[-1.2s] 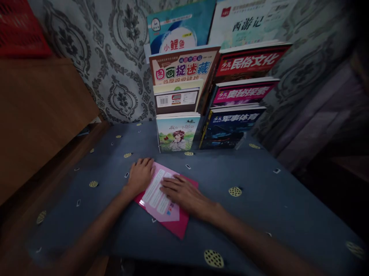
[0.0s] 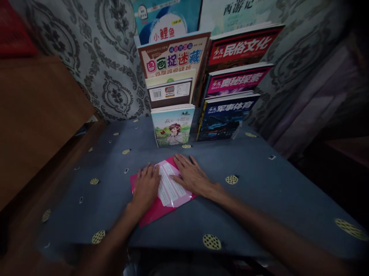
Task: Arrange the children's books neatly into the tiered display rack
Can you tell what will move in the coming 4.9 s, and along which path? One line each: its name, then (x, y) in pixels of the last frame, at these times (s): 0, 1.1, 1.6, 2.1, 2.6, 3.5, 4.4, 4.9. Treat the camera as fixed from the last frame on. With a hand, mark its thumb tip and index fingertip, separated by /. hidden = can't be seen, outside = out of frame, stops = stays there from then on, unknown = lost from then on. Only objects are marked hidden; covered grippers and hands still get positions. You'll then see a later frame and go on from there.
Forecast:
pink picture puzzle book: (164, 190) (163, 186) (167, 188) (169, 187) (163, 178) (175, 188) (173, 182) (174, 187)
left hand: (155, 175)/(156, 166) (162, 213)/(150, 184) (158, 214)/(157, 194) (150, 219)/(164, 200) (148, 191)/(153, 188) (149, 170)/(151, 164) (186, 207)/(204, 204) (196, 213)/(214, 221)
right hand: (170, 174)/(172, 158) (184, 202)/(177, 177) (190, 237)/(174, 208) (205, 205)/(195, 185) (185, 169)/(180, 156) (159, 174)/(153, 163) (177, 159)/(172, 152) (178, 159)/(173, 152)

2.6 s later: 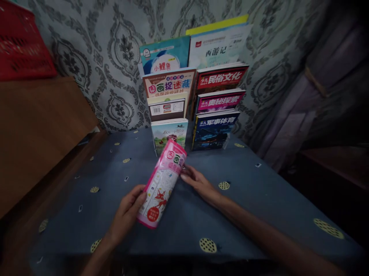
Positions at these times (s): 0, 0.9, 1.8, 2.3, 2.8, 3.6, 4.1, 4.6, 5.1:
pink picture puzzle book: (163, 182) (174, 194) (171, 189) (172, 193) (168, 190) stops
left hand: (149, 192)/(153, 192) (149, 178)/(151, 172) (184, 212)/(200, 208) (192, 217)/(210, 224) (186, 219)/(195, 214) (179, 220)/(194, 221) (181, 221)/(194, 217) (186, 216)/(187, 213) (187, 215)/(189, 212)
right hand: (181, 174)/(177, 163) (158, 180)/(152, 171) (175, 167)/(170, 160) (175, 167)/(171, 160) (172, 166)/(170, 159) (168, 166)/(166, 159) (170, 169)/(166, 164) (187, 212)/(176, 188) (191, 222)/(177, 190)

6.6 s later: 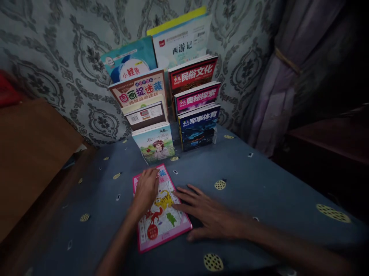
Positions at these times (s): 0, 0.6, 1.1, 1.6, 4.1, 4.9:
pink picture puzzle book: (160, 207) (161, 203) (162, 204) (160, 205) (159, 193) (156, 205)
left hand: (157, 178)/(162, 172) (158, 167)/(158, 166) (159, 170)/(161, 164) (159, 170)/(163, 167) (153, 195)/(154, 184) (137, 195)/(136, 189)
right hand: (188, 239)/(170, 207) (186, 233)/(171, 206) (188, 234)/(171, 207) (188, 235)/(172, 208) (164, 188)/(161, 173) unknown

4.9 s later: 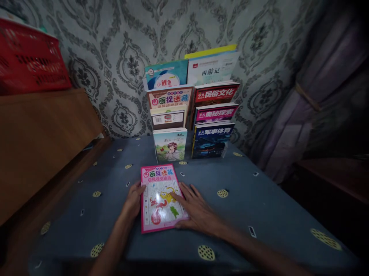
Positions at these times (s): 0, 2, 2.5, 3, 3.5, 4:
pink picture puzzle book: (162, 196) hidden hidden (173, 160) (176, 131) (174, 102)

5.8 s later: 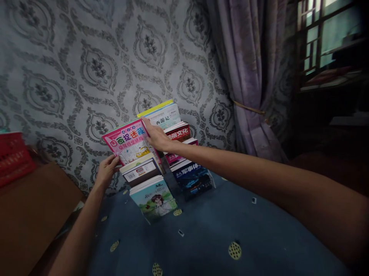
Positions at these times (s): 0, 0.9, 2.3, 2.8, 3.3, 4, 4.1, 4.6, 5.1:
pink picture puzzle book: (131, 146) (136, 152) (138, 151) (140, 151) (139, 151) (135, 153) stops
left hand: (121, 156)/(122, 156) (125, 171)/(129, 171) (121, 172)/(124, 167) (112, 157)/(116, 154) (111, 136)/(119, 138) (110, 147)/(117, 147) (112, 147)/(118, 146) (114, 147)/(118, 147) (114, 145)/(119, 143)
right hand: (148, 136)/(140, 119) (155, 150)/(152, 148) (143, 155)/(148, 149) (143, 154)/(149, 150) (140, 155)/(146, 150) (139, 151)/(144, 135) (135, 139)/(140, 125) (131, 128)/(134, 125) (117, 134)/(118, 129)

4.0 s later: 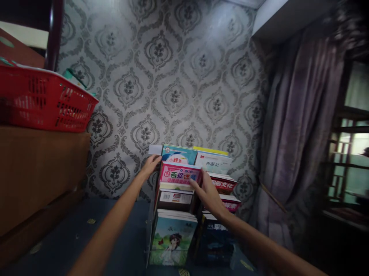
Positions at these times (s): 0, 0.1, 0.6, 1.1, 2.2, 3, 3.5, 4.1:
left hand: (163, 156)/(163, 159) (165, 157)/(164, 158) (168, 159)/(166, 160) (169, 158)/(167, 157) (167, 163)/(165, 147) (165, 156)/(170, 145) (170, 154)/(172, 145) (190, 152)/(188, 145)
right hand: (191, 178)/(196, 166) (193, 166)/(198, 155) (186, 152)/(187, 150) (173, 149)/(172, 145) (181, 154)/(172, 146) (181, 156)/(175, 147) (184, 154)/(180, 144) (214, 159)/(208, 151)

